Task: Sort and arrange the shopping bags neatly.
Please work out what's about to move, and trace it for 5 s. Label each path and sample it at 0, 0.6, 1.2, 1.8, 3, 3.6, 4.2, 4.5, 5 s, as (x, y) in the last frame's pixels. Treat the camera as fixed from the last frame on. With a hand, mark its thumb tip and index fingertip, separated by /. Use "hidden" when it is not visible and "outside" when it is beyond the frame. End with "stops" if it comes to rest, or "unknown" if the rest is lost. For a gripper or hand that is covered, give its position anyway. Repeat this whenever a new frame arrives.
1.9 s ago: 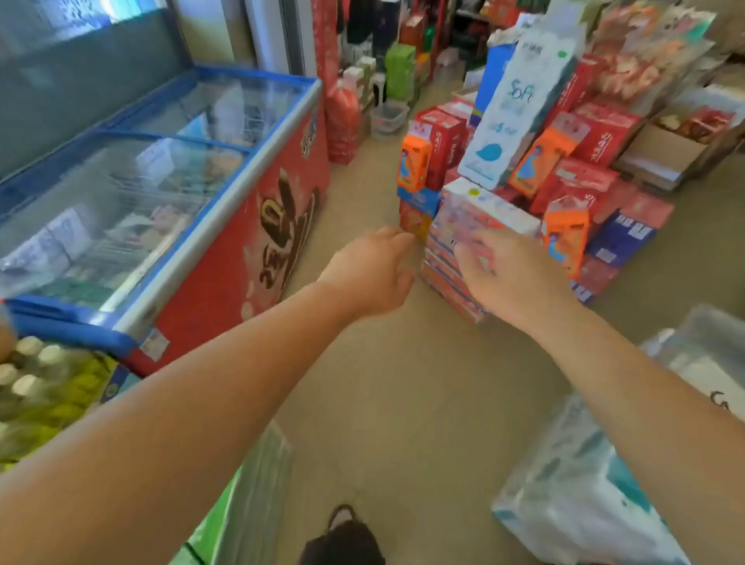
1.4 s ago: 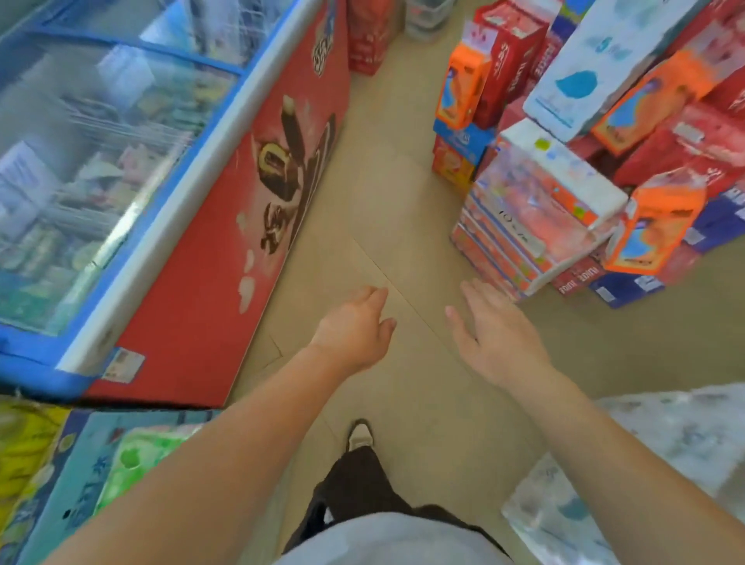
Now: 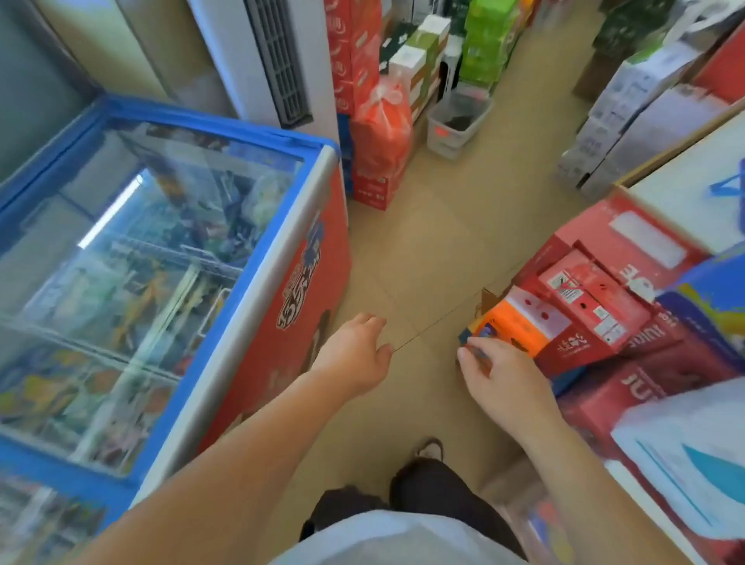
left hand: (390, 343)/(380, 318) (459, 139)/(450, 131) (531, 54)/(530, 53) (636, 7)/(634, 9) outside outside outside outside outside
right hand: (462, 349)/(465, 338) (507, 146)/(510, 153) (568, 54)/(570, 67) (678, 15)/(679, 28) outside outside outside outside outside

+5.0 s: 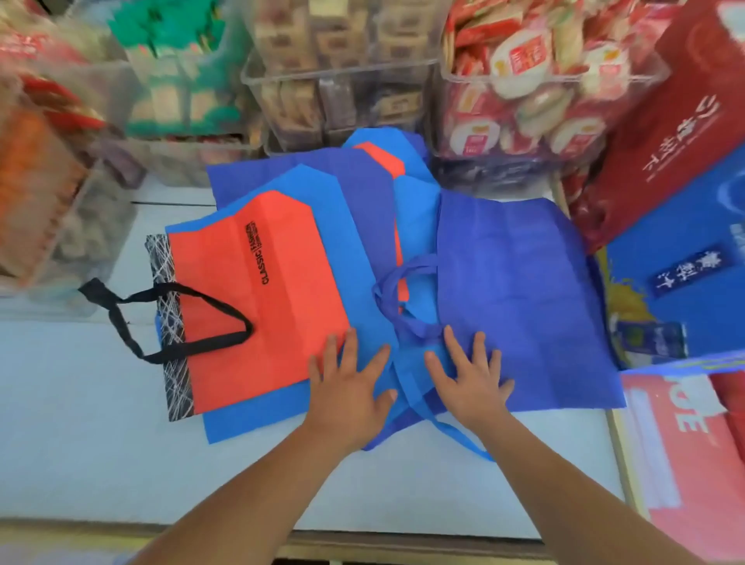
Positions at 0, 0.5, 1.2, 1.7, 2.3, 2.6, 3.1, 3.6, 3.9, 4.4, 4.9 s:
purple tote bag: (524, 303) (448, 284) (511, 292) (502, 273) stops
red tote bag with black handles: (253, 303) (184, 303) (241, 311) (232, 315) (421, 426) (476, 458) (499, 483) (487, 477) stops
light blue tote bag: (341, 245) (341, 245) (341, 245) (341, 245) (341, 245) (341, 245) (341, 245) (244, 308) (243, 312) (142, 405) (71, 449)
left hand: (394, 386)/(384, 341) (328, 390)/(322, 348) (314, 402)/(306, 362) (246, 398)/(254, 389) (364, 507)/(353, 441) (418, 537)/(403, 483) (251, 498)/(253, 468) (128, 426)/(127, 410) (133, 407)/(130, 422) outside (51, 532)/(66, 512)
right hand: (427, 357)/(446, 329) (363, 365)/(379, 333) (427, 333)/(450, 312) (280, 355)/(294, 334) (512, 489)/(530, 443) (513, 543)/(535, 506) (424, 486)/(426, 481) (271, 403)/(303, 375) (279, 357)/(305, 324) (151, 435)/(168, 404) (64, 511)/(98, 467)

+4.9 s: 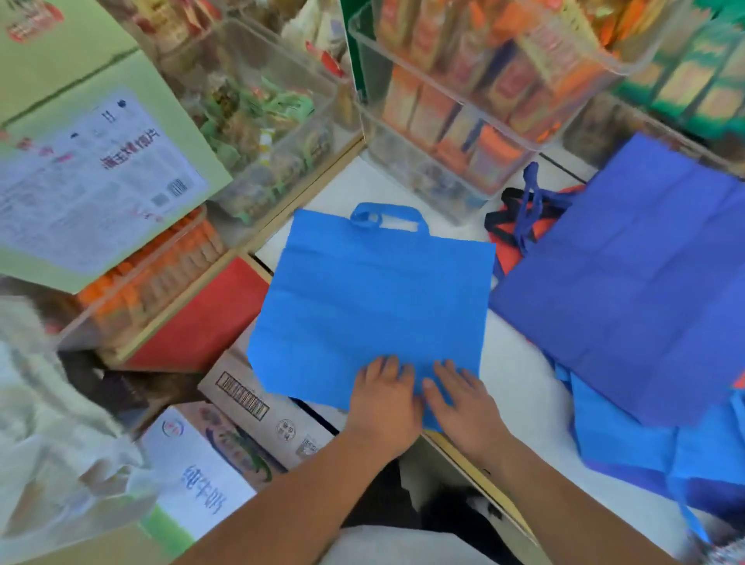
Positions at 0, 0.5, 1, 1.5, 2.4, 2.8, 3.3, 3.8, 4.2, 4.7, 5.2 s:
light blue tote bag: (375, 312) (336, 275) (364, 300) stops
purple tote bag: (640, 280) (640, 280) (635, 278) (658, 301) (691, 336) outside outside outside stops
red tote bag with black handles: hidden hidden hidden outside outside outside outside outside (702, 320) outside outside
left hand: (419, 394)/(404, 376) (386, 351)/(362, 320) (523, 317)/(501, 294) (551, 327)/(539, 325) (615, 389)/(612, 399) outside outside outside/(728, 414) (637, 401)/(637, 363) (707, 391)/(684, 398) outside
right hand: (428, 384)/(438, 359) (456, 367)/(450, 363) (614, 417)/(602, 421) (627, 423)/(615, 424) (735, 455)/outside outside outside outside outside outside/(701, 505) outside

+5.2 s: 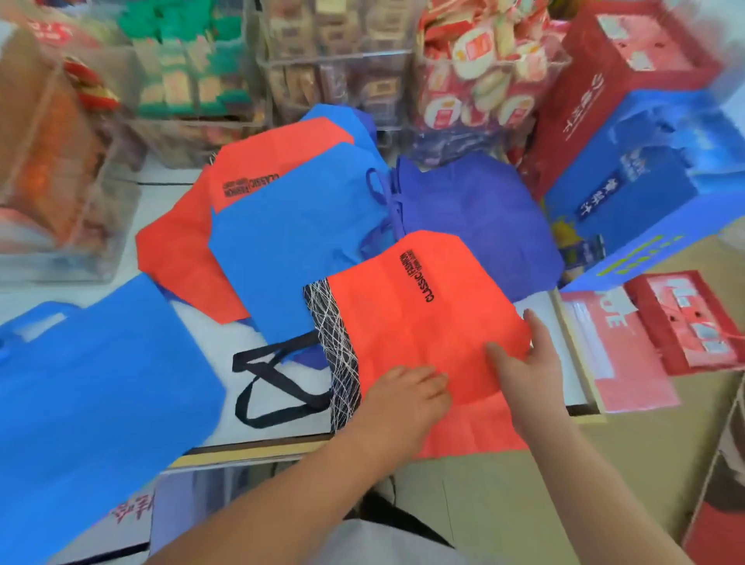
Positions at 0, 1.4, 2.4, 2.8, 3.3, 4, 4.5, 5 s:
red tote bag with black handles: (413, 326) (527, 439) (510, 389) (499, 378) stops
light blue tote bag: (300, 233) (300, 233) (300, 233) (312, 237) (291, 243) (134, 371) (107, 394) (91, 412)
left hand: (430, 419)/(438, 411) (424, 435)/(416, 418) (370, 412)/(362, 388) (276, 337)/(267, 342) (217, 321)/(218, 337) outside outside outside
right hand: (486, 341)/(520, 310) (585, 453)/(578, 436) (447, 401)/(449, 392) (364, 348)/(371, 343) (331, 324)/(346, 297) (171, 391)/(188, 366) (133, 445)/(152, 434) (134, 436)/(157, 402)

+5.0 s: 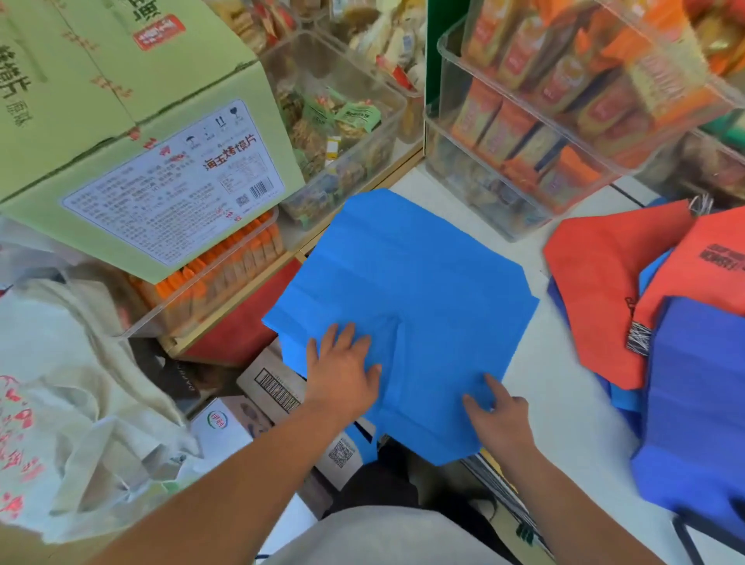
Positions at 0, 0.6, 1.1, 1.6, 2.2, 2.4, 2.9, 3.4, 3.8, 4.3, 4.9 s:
light blue tote bag: (407, 315) (440, 326) (421, 294) (403, 289) stops
purple tote bag: (696, 408) (696, 408) (696, 408) (696, 408) (729, 418) outside (681, 365) outside outside outside outside
left hand: (376, 362)/(365, 333) (426, 382)/(422, 345) (406, 358)/(397, 327) (504, 395)/(495, 374) (698, 467)/(675, 451) (707, 444)/(692, 441) (619, 406)/(618, 414) outside outside outside outside
right hand: (468, 395)/(486, 376) (522, 410)/(538, 378) (446, 380)/(486, 345) (540, 405)/(541, 399) outside outside outside outside outside outside outside

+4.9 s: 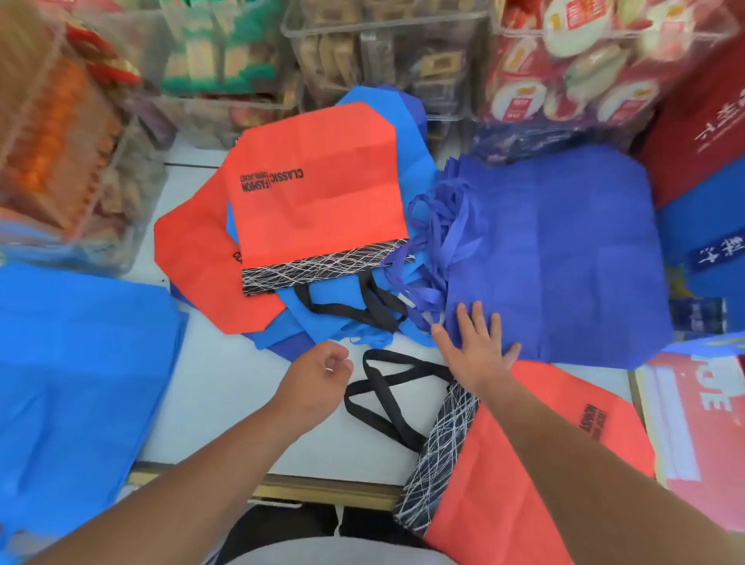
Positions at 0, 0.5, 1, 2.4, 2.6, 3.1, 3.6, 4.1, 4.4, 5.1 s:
red tote bag with black handles: (317, 196) (309, 191) (286, 193) (494, 492) (489, 486) (482, 494) (456, 465) (418, 415) stops
light blue tote bag: (410, 151) (410, 151) (410, 151) (410, 151) (410, 151) (410, 151) (410, 151) (343, 208) (324, 210) (167, 349)
left hand: (347, 358)/(349, 353) (255, 272)/(249, 266) (231, 267)/(234, 276) (390, 523)/(376, 466) (382, 525)/(380, 474) (378, 500)/(382, 477) (284, 377)/(283, 360) (283, 282)/(272, 282) (264, 287)/(264, 285) (10, 452)/(10, 452)
right hand: (435, 328)/(459, 307) (354, 301)/(354, 300) (316, 321)/(328, 303) (539, 536)/(646, 545) (536, 535)/(634, 531) (517, 528)/(569, 493) (345, 431)/(370, 403) (324, 340)/(332, 346) (305, 323)/(332, 317) (206, 378)/(227, 356)

